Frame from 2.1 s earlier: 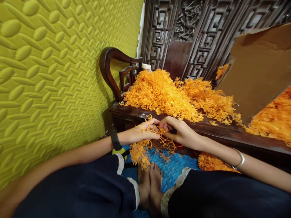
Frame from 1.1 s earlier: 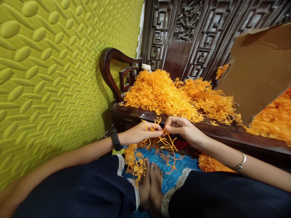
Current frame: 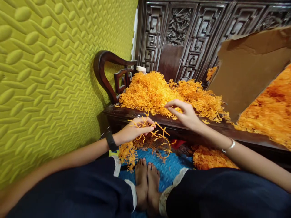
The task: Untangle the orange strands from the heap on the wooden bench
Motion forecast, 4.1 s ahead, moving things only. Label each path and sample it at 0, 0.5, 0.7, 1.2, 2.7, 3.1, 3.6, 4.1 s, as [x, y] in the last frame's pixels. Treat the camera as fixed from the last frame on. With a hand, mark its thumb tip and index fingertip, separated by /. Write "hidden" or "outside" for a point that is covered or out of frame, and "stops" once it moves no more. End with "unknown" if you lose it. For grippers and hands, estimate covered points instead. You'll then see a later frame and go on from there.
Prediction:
tangled bunch of orange strands: [136, 140] [135, 149] [135, 149] [135, 144] [138, 151] [139, 150] [137, 158] [140, 160]
left hand: [156, 129]/[156, 129] [149, 117]/[156, 121] [145, 113]/[155, 113] [140, 107]/[152, 108] [163, 135]/[143, 144] [162, 133]/[143, 142] [167, 144]/[144, 148] [171, 144]/[148, 150]
right hand: [170, 110]/[165, 110] [158, 125]/[154, 122] [160, 120]/[163, 123] [169, 114]/[171, 113] [168, 141]/[171, 143] [161, 147]/[163, 147] [168, 149]/[174, 155] [175, 152]/[181, 158]

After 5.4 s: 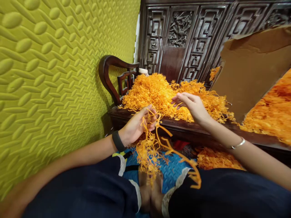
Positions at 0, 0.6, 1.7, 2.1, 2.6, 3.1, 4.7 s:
tangled bunch of orange strands: [149, 148] [139, 143] [153, 134] [155, 140] [151, 141] [150, 146] [152, 141]
left hand: [152, 106]/[155, 114] [153, 111]/[157, 110] [155, 129]/[161, 116] [154, 129]/[165, 120] [153, 135]/[165, 129] [156, 123]/[153, 131] [163, 132]/[160, 131]
right hand: [178, 97]/[173, 100] [173, 111]/[170, 109] [203, 91]/[203, 90] [206, 88]/[204, 88] [220, 88]/[219, 87] [229, 85]/[229, 84] [155, 129]/[155, 130]

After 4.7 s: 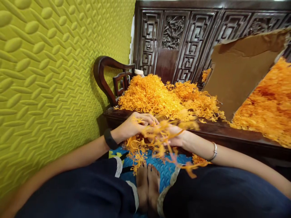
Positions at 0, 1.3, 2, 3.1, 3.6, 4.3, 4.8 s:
tangled bunch of orange strands: [148, 140] [133, 140] [149, 181] [140, 164] [145, 137] [144, 154] [140, 145]
left hand: [158, 131]/[155, 131] [151, 113]/[144, 121] [174, 163]/[157, 172] [162, 134]/[154, 140] [158, 117]/[153, 119] [164, 133]/[169, 137] [157, 123]/[149, 132]
right hand: [151, 129]/[151, 130] [157, 131]/[153, 128] [219, 140]/[220, 140] [182, 97]/[180, 93] [177, 106]/[171, 103] [166, 119]/[160, 111] [192, 100]/[192, 105]

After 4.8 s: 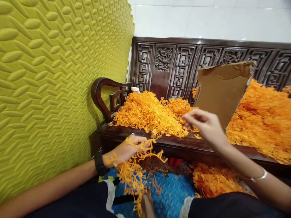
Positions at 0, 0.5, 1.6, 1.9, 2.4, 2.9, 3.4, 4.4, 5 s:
tangled bunch of orange strands: [134, 170] [134, 170] [129, 170] [128, 176] [125, 180] [132, 173] [141, 173] [139, 171] [129, 163]
left hand: [151, 143]/[143, 153] [153, 154]/[148, 163] [153, 153]/[147, 163] [155, 153]/[148, 165] [153, 162]/[148, 171] [155, 148]/[146, 158] [156, 137]/[150, 147] [148, 136]/[153, 140] [138, 133]/[140, 142]
right hand: [183, 120]/[183, 124] [173, 117]/[171, 113] [172, 117]/[171, 116] [161, 117]/[159, 114] [153, 159]/[152, 162] [162, 139]/[167, 142] [173, 119]/[177, 119] [163, 147]/[165, 149] [192, 121]/[192, 120]

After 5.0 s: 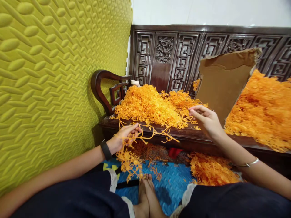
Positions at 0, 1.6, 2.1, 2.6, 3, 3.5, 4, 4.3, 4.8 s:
tangled bunch of orange strands: [131, 151] [134, 156] [136, 161] [130, 154] [126, 148] [132, 164] [130, 163] [130, 158] [130, 160]
bare branching orange stem: hidden [171, 149] [173, 160] [185, 130] [191, 122] [164, 153] hidden hidden hidden
left hand: [139, 124]/[141, 132] [139, 123]/[139, 131] [143, 124]/[145, 129] [132, 118]/[142, 125] [129, 119]/[140, 124] [139, 120]/[153, 128] [136, 121]/[149, 128] [137, 120]/[149, 125] [136, 121]/[147, 122]
right hand: [191, 111]/[191, 110] [175, 127]/[172, 133] [176, 156]/[165, 159] [198, 102]/[198, 106] [209, 100]/[208, 104] [161, 145]/[156, 145] [164, 163]/[156, 159] [171, 161]/[167, 155] [142, 140]/[140, 134]

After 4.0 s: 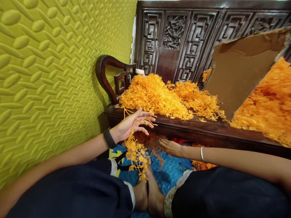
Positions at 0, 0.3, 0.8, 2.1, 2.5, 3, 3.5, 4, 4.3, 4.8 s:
tangled bunch of orange strands: [135, 147] [135, 143] [135, 145] [158, 134] [155, 134] [171, 126] [197, 92] [169, 111] [151, 128] [151, 148]
left hand: [141, 108]/[154, 116] [143, 107]/[154, 113] [142, 108]/[152, 110] [150, 111]/[153, 112] [156, 118]/[168, 113] [179, 156]/[186, 149] [188, 124]/[205, 108] [172, 102]/[169, 96] [169, 117]/[170, 112] [170, 143]/[153, 145]
right hand: [166, 151]/[159, 147] [173, 150]/[169, 144] [147, 127]/[145, 121] [170, 102]/[157, 112] [170, 106]/[160, 119] unknown

